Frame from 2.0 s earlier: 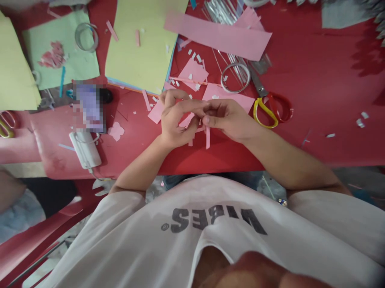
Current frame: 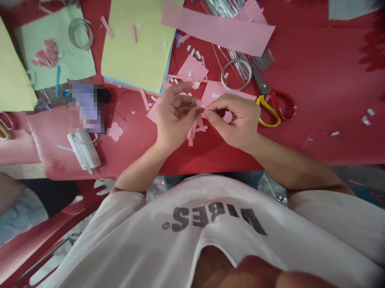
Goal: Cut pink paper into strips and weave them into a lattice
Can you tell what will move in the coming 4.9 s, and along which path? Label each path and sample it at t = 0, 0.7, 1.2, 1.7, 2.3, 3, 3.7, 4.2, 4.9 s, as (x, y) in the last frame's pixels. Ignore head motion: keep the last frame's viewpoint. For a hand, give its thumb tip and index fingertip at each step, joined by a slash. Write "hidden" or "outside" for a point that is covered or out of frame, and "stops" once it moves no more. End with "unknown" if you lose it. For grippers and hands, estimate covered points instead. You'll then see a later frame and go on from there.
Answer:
short pink paper strip: (200, 112) (199, 112) (199, 113) (200, 113) (202, 114) (204, 115) (201, 112) (205, 107) (209, 102)
left hand: (200, 109)/(190, 86) (202, 111)/(192, 88) (204, 115)/(192, 86) (205, 111)/(195, 88) (206, 114)/(199, 90) (206, 117)/(205, 96) (201, 110)/(193, 96) (199, 107)/(197, 95) (202, 112)/(192, 106)
right hand: (207, 112)/(206, 116) (204, 120)/(199, 118) (204, 120)/(197, 120) (205, 110)/(201, 109) (203, 110)/(206, 107) (202, 114)/(209, 111) (200, 112)/(205, 110) (208, 99)/(215, 105) (218, 88)/(224, 94)

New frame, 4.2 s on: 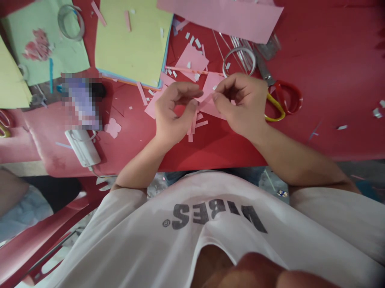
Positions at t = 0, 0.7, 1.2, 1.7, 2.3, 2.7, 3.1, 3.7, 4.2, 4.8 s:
long pink strip with attached cross strips: hidden (187, 108) (196, 87) (221, 102) (215, 80) (199, 79) (206, 88) (207, 90) stops
short pink paper strip: (205, 101) (209, 95) (210, 96) (212, 130) (228, 88) (216, 106) (204, 111) (208, 113) stops
left hand: (198, 100)/(196, 88) (202, 106)/(192, 100) (189, 105)/(187, 99) (207, 119)/(205, 119) (201, 101)/(197, 103) (194, 95)/(192, 91) (202, 99)/(198, 98) (204, 102)/(202, 100) stops
right hand: (208, 92)/(216, 98) (219, 79)/(226, 85) (220, 85)/(226, 93) (212, 107)/(211, 93) (239, 60)/(241, 72) (213, 86)/(216, 90) (202, 96)/(208, 102) (201, 98)/(211, 106) (201, 99)/(211, 107) (203, 94)/(211, 105)

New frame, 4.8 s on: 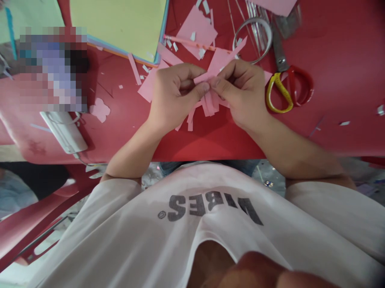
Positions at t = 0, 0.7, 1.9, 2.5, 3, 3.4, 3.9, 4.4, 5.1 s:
white tape roll: (253, 40) (253, 40) (253, 40) (253, 40) (253, 40) (253, 40) (253, 40) (253, 40) (265, 7)
long pink strip with attached cross strips: (217, 68) (217, 69) (217, 72) (212, 71) (192, 58) (188, 54) (187, 52) (202, 62) (210, 101)
short pink paper strip: (215, 97) (215, 98) (217, 99) (215, 99) (202, 75) (201, 71) (202, 69) (209, 92) hidden
left hand: (212, 86)/(207, 83) (212, 86)/(209, 83) (208, 83)/(209, 88) (206, 76)/(198, 83) (187, 54)/(187, 59) (180, 49)/(181, 49) (178, 50)/(177, 46) (194, 73)/(199, 60) (210, 90)/(212, 55)
right hand: (212, 71)/(219, 87) (209, 77)/(219, 89) (214, 72)/(222, 84) (209, 79)/(213, 88) (206, 88)/(205, 90) (212, 92)/(202, 82) (201, 95)/(201, 89) (239, 68)/(229, 54) (249, 50)/(250, 45)

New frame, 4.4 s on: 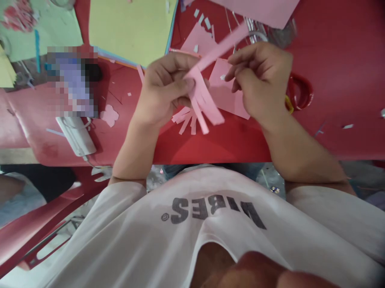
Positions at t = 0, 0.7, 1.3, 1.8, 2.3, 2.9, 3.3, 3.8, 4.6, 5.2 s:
white tape roll: (255, 46) (261, 23) (248, 39) (239, 59) (230, 67) (241, 50) (250, 55) (252, 52) stops
long pink strip with attached cross strips: (205, 72) (216, 110) stops
left hand: (197, 82)/(202, 71) (212, 96)/(214, 65) (214, 108)/(221, 69) (220, 100)/(225, 70) (217, 86)/(212, 93) (160, 49)/(164, 58) (191, 62)/(194, 71) (215, 98)/(231, 79) (212, 102)/(232, 83) (215, 107)/(237, 80)
right hand: (239, 76)/(229, 64) (248, 60)/(248, 56) (230, 73)/(234, 78) (222, 84)/(222, 88) (216, 91)/(216, 94) (228, 76)/(227, 82) (235, 70)/(234, 74) (227, 87)/(230, 82) (228, 94)/(242, 89) (234, 94)/(246, 92)

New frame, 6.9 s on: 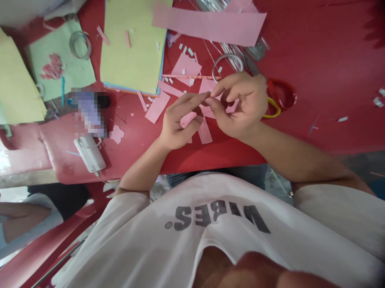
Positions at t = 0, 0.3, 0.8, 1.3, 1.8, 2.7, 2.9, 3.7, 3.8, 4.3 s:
left hand: (199, 122)/(209, 95) (196, 123)/(209, 94) (202, 128)/(212, 98) (199, 129)/(210, 94) (205, 132)/(209, 96) (209, 126)/(213, 93) (209, 124)/(214, 94) (181, 100)/(190, 87) (184, 101)/(195, 91) (189, 108)/(196, 95)
right hand: (210, 104)/(220, 104) (206, 99)/(213, 104) (208, 106)/(213, 106) (208, 100)/(218, 106) (205, 101)/(217, 106) (209, 97)/(213, 104) (210, 99)/(214, 103) (193, 92)/(200, 78) (188, 110)/(193, 91) (202, 104)/(197, 89)

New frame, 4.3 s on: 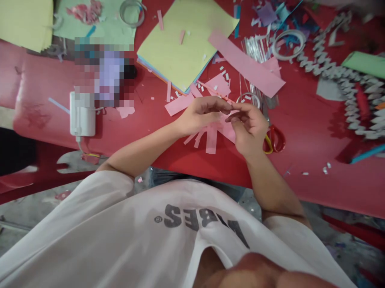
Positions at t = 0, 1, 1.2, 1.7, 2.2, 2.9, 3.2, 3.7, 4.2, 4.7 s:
left hand: (226, 117)/(232, 110) (224, 119)/(233, 104) (223, 120)/(235, 101) (226, 126)/(238, 108) (227, 128)/(239, 109) (226, 125)/(231, 85) (224, 120)/(238, 101) (229, 136)/(242, 112) (230, 139)/(241, 114) (234, 140)/(253, 106)
right hand: (232, 119)/(232, 106) (234, 123)/(248, 99) (236, 123)/(250, 100) (238, 116)/(258, 99) (240, 113)/(259, 113) (229, 134)/(244, 104) (244, 121)/(262, 104) (243, 118)/(260, 104) (236, 119)/(245, 117) (242, 118)/(257, 118)

